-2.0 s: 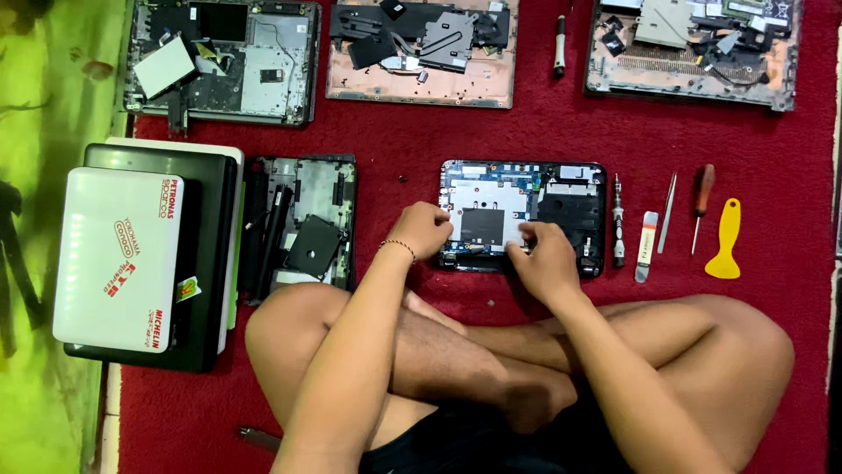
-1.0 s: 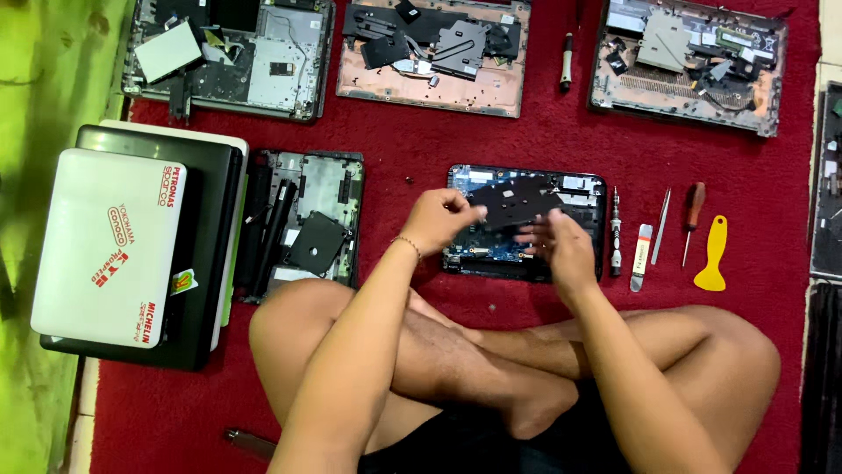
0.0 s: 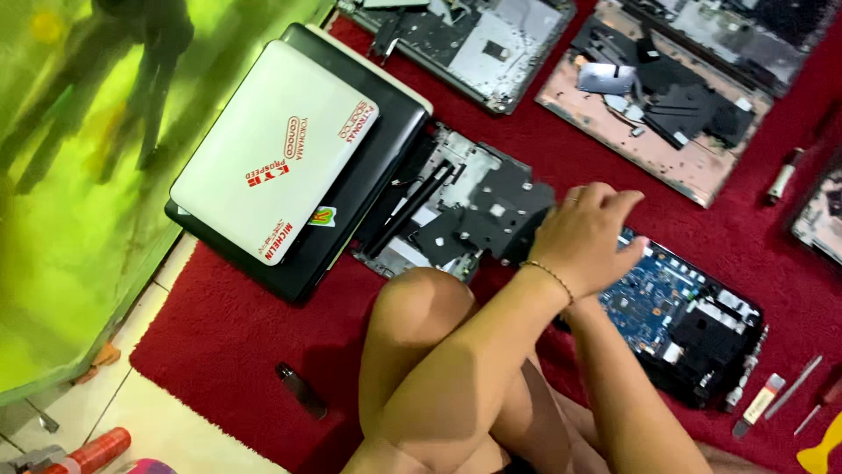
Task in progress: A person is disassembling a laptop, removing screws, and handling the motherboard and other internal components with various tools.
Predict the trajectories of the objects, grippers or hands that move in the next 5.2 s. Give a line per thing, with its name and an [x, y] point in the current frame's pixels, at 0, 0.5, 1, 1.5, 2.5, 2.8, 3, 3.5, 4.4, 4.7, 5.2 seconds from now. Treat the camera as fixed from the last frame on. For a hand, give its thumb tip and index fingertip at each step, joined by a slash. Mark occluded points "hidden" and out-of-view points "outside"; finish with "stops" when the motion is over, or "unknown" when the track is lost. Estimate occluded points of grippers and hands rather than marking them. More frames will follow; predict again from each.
metal heat shield plate: [507, 211] [464, 219] stops
left hand: [640, 243]/[642, 193] [614, 238]/[618, 208] [613, 286]/[607, 268] [615, 311]/[605, 297] [597, 326]/[597, 324] [598, 327]/[595, 326] [596, 328]/[594, 326] [595, 330]/[595, 328] [595, 319]/[594, 315] [600, 307]/[606, 297] [573, 300]/[564, 302]
right hand: [558, 227]/[557, 229] [522, 248]/[533, 248] [709, 380]/[717, 357] [734, 381]/[743, 377] [610, 341]/[613, 338] [609, 341]/[612, 337] [610, 339]/[612, 337] [607, 343]/[610, 335] [673, 345]/[676, 337] [743, 379]/[759, 368] [735, 374]/[742, 372]

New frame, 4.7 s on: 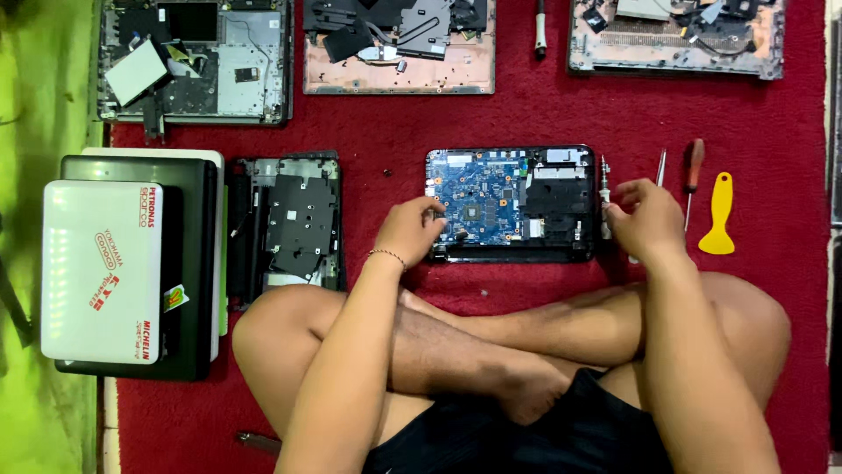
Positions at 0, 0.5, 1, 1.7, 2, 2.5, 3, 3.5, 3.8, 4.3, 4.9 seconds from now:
silver and black precision screwdriver: [605, 199] [607, 193] [572, 196] [593, 237] [592, 236] [582, 234] [571, 238] [572, 237] [570, 236] [574, 238] [571, 250]
left hand: [442, 227]/[447, 215] [422, 235]/[421, 240] [436, 224]/[431, 203] [482, 253]/[492, 222] [477, 250]/[491, 225] [476, 251]/[492, 226] [475, 253]/[490, 226] [476, 248]/[491, 225] [475, 247]/[489, 228] [480, 246]/[487, 227] [510, 249]/[509, 242]
right hand: [608, 210]/[615, 193] [605, 209]/[613, 203] [583, 208]/[579, 188] [590, 241]/[602, 237] [592, 240]/[604, 233] [576, 239]/[584, 231] [570, 242]/[571, 231] [578, 247]/[571, 209] [577, 234]/[580, 210] [581, 244]/[586, 223] [600, 242]/[602, 237]

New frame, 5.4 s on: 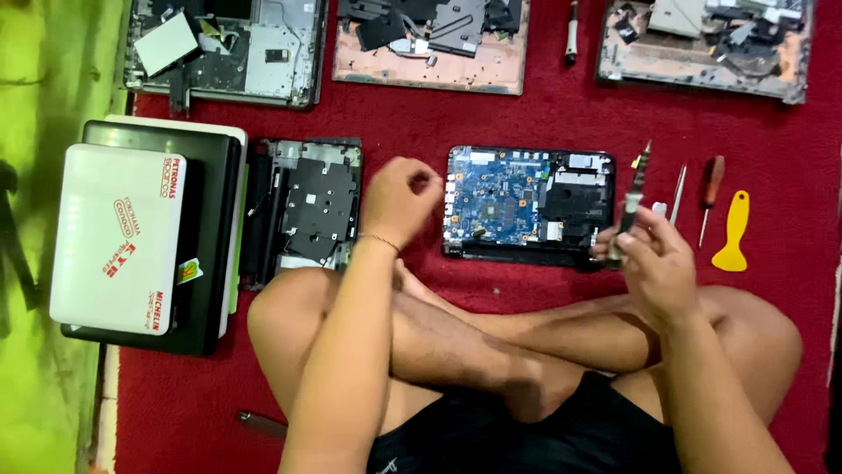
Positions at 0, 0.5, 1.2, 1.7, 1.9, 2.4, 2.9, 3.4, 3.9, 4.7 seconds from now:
silver and black precision screwdriver: [631, 204] [583, 228] [575, 224] [586, 212] [543, 251] [501, 254] [489, 258] [465, 250] [445, 248] [442, 246]
left hand: [439, 182]/[442, 182] [418, 229]/[417, 229] [421, 230]/[419, 231] [441, 224]/[443, 224] [437, 222]/[443, 222] [432, 222]/[433, 227] [430, 224]/[432, 227] [428, 225]/[432, 228] [433, 223]/[437, 224] [420, 214]/[415, 211]
right hand: [628, 233]/[632, 206] [575, 244]/[586, 219] [571, 246]/[582, 226] [590, 232]/[596, 212] [553, 265]/[543, 244] [501, 267]/[506, 254] [486, 266]/[496, 256] [465, 263]/[472, 257] [455, 256]/[456, 255] [463, 250]/[456, 237]

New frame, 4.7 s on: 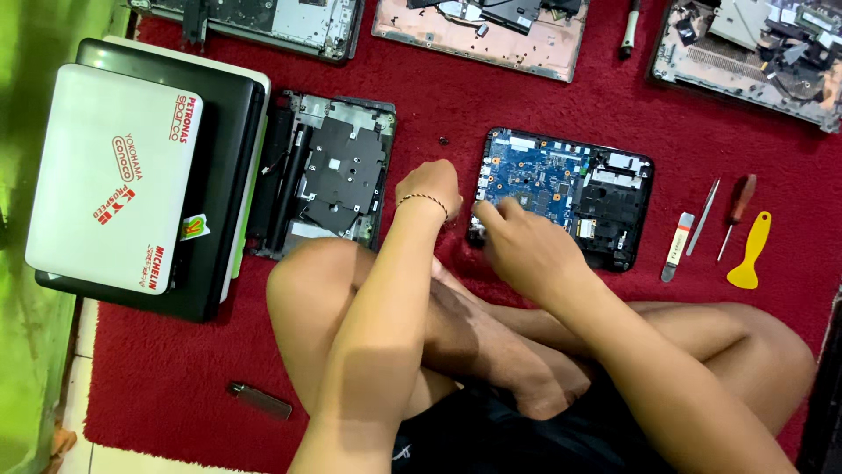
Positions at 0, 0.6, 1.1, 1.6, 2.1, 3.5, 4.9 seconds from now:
silver and black precision screwdriver: [479, 232] [494, 237] [495, 236] [495, 236] [503, 238] [632, 204] [622, 150]
left hand: [454, 194]/[446, 190] [455, 200]/[454, 201] [462, 202]/[459, 209] [464, 210]/[467, 214] [466, 214]/[471, 218] [438, 207]/[441, 201] [505, 213]/[514, 173]
right hand: [501, 238]/[494, 223] [502, 246]/[489, 212] [499, 249]/[491, 205] [500, 253]/[492, 212] [504, 246]/[511, 223] [635, 219]/[639, 208] [612, 153]/[630, 143]

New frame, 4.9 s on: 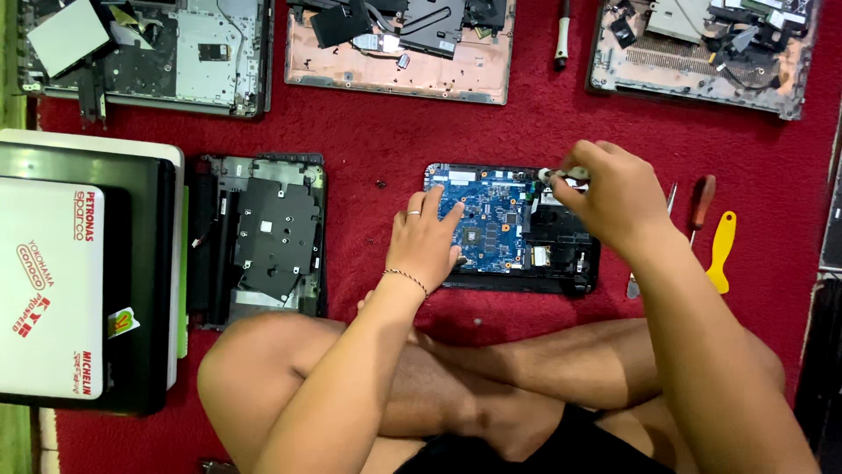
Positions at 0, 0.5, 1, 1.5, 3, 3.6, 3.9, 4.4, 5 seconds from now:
silver and black precision screwdriver: [563, 175] [519, 173] [514, 222] [497, 241] [510, 252] [547, 419] [691, 374] [713, 289] [663, 260]
left hand: [455, 249]/[459, 207] [454, 250]/[458, 209] [454, 249]/[457, 208] [456, 242]/[456, 208] [456, 239]/[455, 208] [484, 221]/[493, 213] [424, 194]/[429, 192] [377, 228]/[372, 243] [397, 259]/[396, 259]
right hand: [554, 179]/[570, 167] [539, 163]/[566, 169] [541, 172]/[570, 164] [542, 170]/[546, 132] [558, 184]/[569, 168] [585, 239]/[590, 227] [653, 227]/[654, 227] [655, 219]/[658, 229] [621, 228]/[631, 225]

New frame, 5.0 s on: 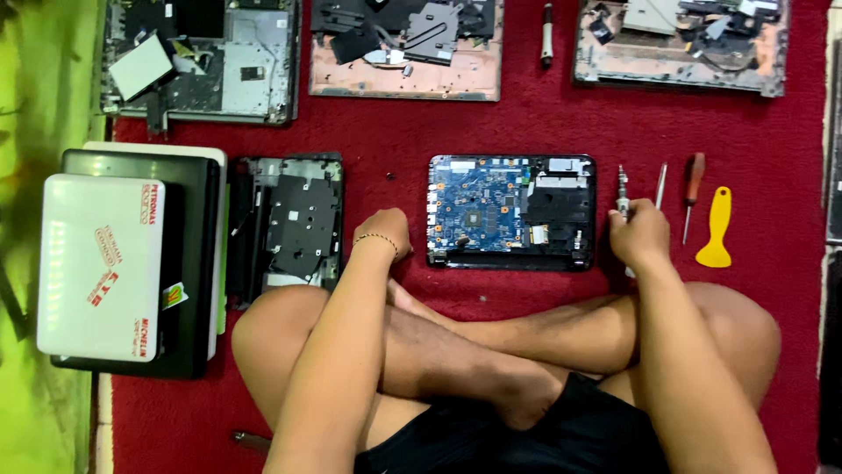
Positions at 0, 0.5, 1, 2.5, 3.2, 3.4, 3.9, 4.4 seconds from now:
silver and black precision screwdriver: [622, 205] [612, 185] [612, 185] [612, 185] hidden hidden hidden hidden
left hand: [402, 242]/[402, 243] [422, 218]/[421, 210] [422, 206]/[427, 200] [435, 205]/[430, 190] [437, 196]/[431, 194] [436, 191]/[428, 193] [436, 191]/[427, 198] [436, 200]/[431, 190]
right hand: [617, 212]/[628, 209] [602, 207]/[617, 191] [524, 220]/[530, 201] [579, 195]/[593, 182] [586, 180]/[609, 185] [583, 181]/[608, 186] [586, 181]/[610, 186] [574, 187]/[601, 180]

